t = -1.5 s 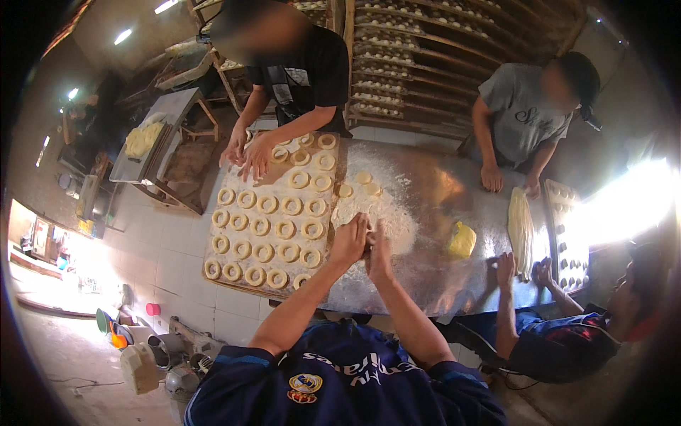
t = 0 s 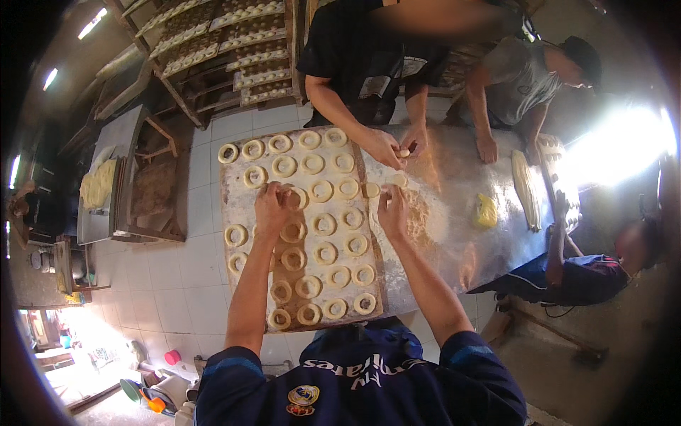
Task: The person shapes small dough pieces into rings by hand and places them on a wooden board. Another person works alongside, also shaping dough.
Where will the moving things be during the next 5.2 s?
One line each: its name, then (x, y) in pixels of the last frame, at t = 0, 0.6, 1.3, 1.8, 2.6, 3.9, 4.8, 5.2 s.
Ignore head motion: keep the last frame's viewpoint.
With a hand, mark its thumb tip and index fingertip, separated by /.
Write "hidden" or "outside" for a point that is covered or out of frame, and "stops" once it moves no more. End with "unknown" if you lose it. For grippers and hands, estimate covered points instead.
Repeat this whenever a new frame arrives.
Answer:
small dough piece: (370, 190) (390, 215) (380, 223) (294, 222) (266, 200) stops
small dough piece: (398, 180) (398, 180) (398, 180) (398, 180) (416, 175) (380, 230) (236, 196) (234, 212)
left hand: (287, 192)/(281, 187) (392, 221)/(391, 217) (370, 213)/(373, 215) (296, 221)/(291, 215) (267, 198)/(256, 197) (373, 215)/(364, 216) (234, 194)/(231, 188) (221, 235)/(220, 231)
right hand: (382, 193)/(385, 189) (395, 219)/(403, 214) (403, 202)/(387, 216) (300, 208)/(303, 216) (405, 177)/(410, 171) (383, 206)/(374, 222) (244, 189)/(248, 177) (343, 223)/(344, 220)

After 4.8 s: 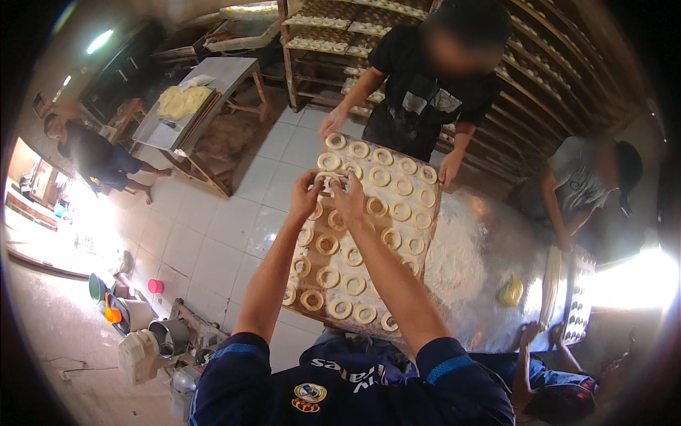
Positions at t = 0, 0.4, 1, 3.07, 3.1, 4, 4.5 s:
small dough piece: (329, 182) (321, 194) (321, 194) hidden hidden hidden hidden
small dough piece: hidden hidden hidden (434, 296) (435, 294) (392, 320) (386, 319)
left hand: (323, 180)/(322, 175) (299, 207)/(298, 203) (368, 294)/(368, 291) (431, 295)/(427, 288) (431, 292)/(428, 286) (389, 318)/(389, 311) (380, 313)/(380, 304)
right hand: (335, 180)/(342, 173) (404, 246)/(405, 244) (441, 311)/(440, 308) (436, 294)/(439, 293) (437, 292)/(439, 292) (400, 316)/(393, 316) (418, 312)/(426, 306)

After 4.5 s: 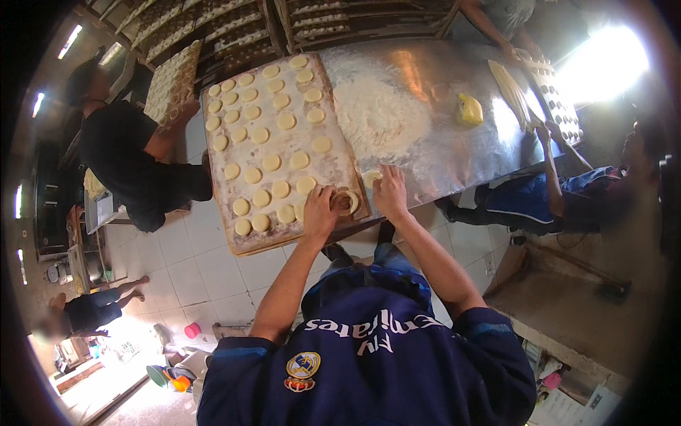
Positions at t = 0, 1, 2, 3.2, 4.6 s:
small dough piece: (372, 179) (388, 148) (341, 172) stops
small dough piece: (306, 185) (306, 185) hidden (396, 147) (314, 214)
left hand: (339, 200)/(334, 191) (367, 141)/(374, 136) (319, 181)/(312, 170) (397, 149)/(395, 150) (313, 216)/(305, 209)
right hand: (380, 178)/(384, 167) (394, 130)/(394, 142) (362, 163)/(362, 153) (398, 155)/(403, 148) (325, 197)/(323, 188)

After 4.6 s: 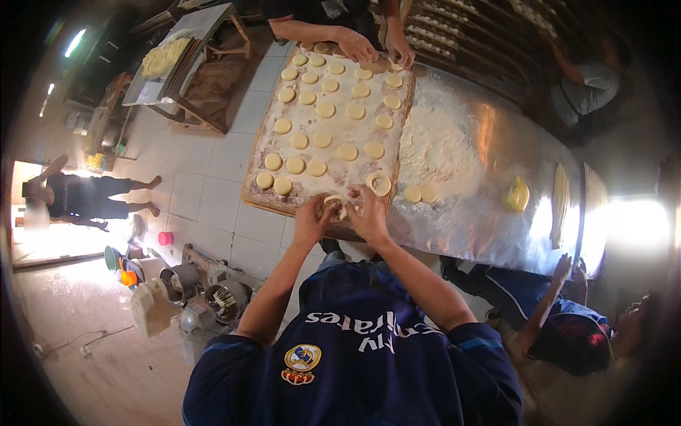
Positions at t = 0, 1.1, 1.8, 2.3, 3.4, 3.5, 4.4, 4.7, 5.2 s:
small dough piece: (428, 194) (449, 191) (447, 187) (357, 194) (286, 187) (304, 203) stops
small dough piece: (316, 167) (316, 167) (316, 167) (316, 167) (316, 167) (319, 168) (448, 183) (443, 186) (350, 194)
left hand: (332, 206)/(329, 196) (443, 195)/(438, 193) (436, 169)/(437, 173) (359, 194)/(361, 184) (273, 184)/(263, 178) (283, 184)/(273, 178) (449, 184)/(445, 181) (429, 168)/(434, 167) (343, 179)/(338, 185)
right hand: (352, 197)/(355, 188) (447, 197)/(455, 196) (461, 171)/(441, 180) (362, 183)/(358, 185) (289, 198)/(291, 185) (326, 186)/(330, 174) (452, 186)/(454, 189) (466, 168)/(452, 177) (360, 178)/(349, 193)

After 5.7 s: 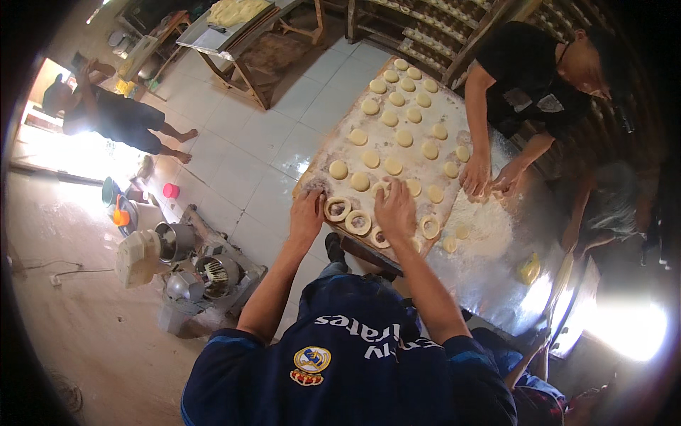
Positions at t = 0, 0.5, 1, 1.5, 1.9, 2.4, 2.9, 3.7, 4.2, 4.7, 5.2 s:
small dough piece: (450, 245) (460, 246) (469, 248) (484, 250) (440, 230) (320, 188) (321, 179) (315, 190) stops
small dough piece: (380, 190) (442, 233) (463, 231) stops
small dough piece: (360, 181) (360, 181) (360, 181) (360, 181) (360, 181) (360, 181) (359, 180) (473, 260) (489, 260) (491, 265) (445, 244)
small dough piece: (338, 169) (338, 169) (338, 169) (338, 169) (338, 169) (338, 169) (338, 169) (338, 169) (338, 169) (338, 169) (388, 200)
left hand: (324, 199)/(321, 190) (341, 199)/(337, 189) (471, 252)/(468, 246) (487, 235)/(489, 238) (431, 206)/(429, 215) (318, 190)/(316, 179) (330, 168)/(324, 157) (435, 244)/(433, 236) (486, 259)/(484, 251) (490, 245)/(489, 249) (445, 229)/(441, 231)
right hand: (380, 188)/(388, 180) (437, 238)/(447, 234) (464, 252)/(472, 255) (491, 240)/(477, 244) (461, 217)/(435, 224) (328, 189)/(333, 180) (360, 188)/(371, 179) (468, 261)/(476, 255) (485, 261)/(493, 261) (509, 256)/(489, 263) (455, 236)/(440, 234)

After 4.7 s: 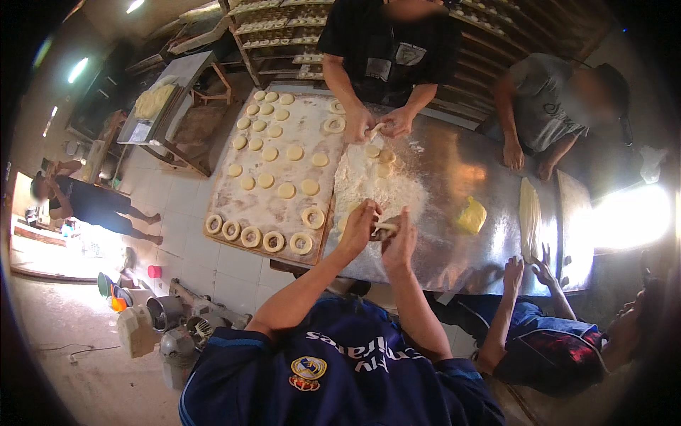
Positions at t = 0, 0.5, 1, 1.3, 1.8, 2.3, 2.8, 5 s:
small dough piece: (356, 208) (356, 208) (356, 208) (356, 208) (356, 208) (356, 208) (356, 208) (351, 224)
small dough piece: (383, 227) (336, 227) (292, 213) stops
small dough piece: (345, 224) (347, 224) (349, 224) (350, 224) (353, 215) (378, 215) (338, 223) (285, 211)
left hand: (373, 207)/(379, 212) (327, 213)/(330, 217) (283, 210)/(282, 202) (290, 207)/(284, 199) (354, 214)/(355, 213) (366, 201)/(374, 203) (332, 205)/(332, 213) (343, 201)/(344, 207)
right hand: (408, 210)/(388, 226) (348, 216)/(334, 221) (336, 222)/(341, 216) (361, 226)/(367, 217) (356, 218)/(365, 217) (394, 205)/(380, 214) (349, 209)/(338, 222) (357, 209)/(342, 222)

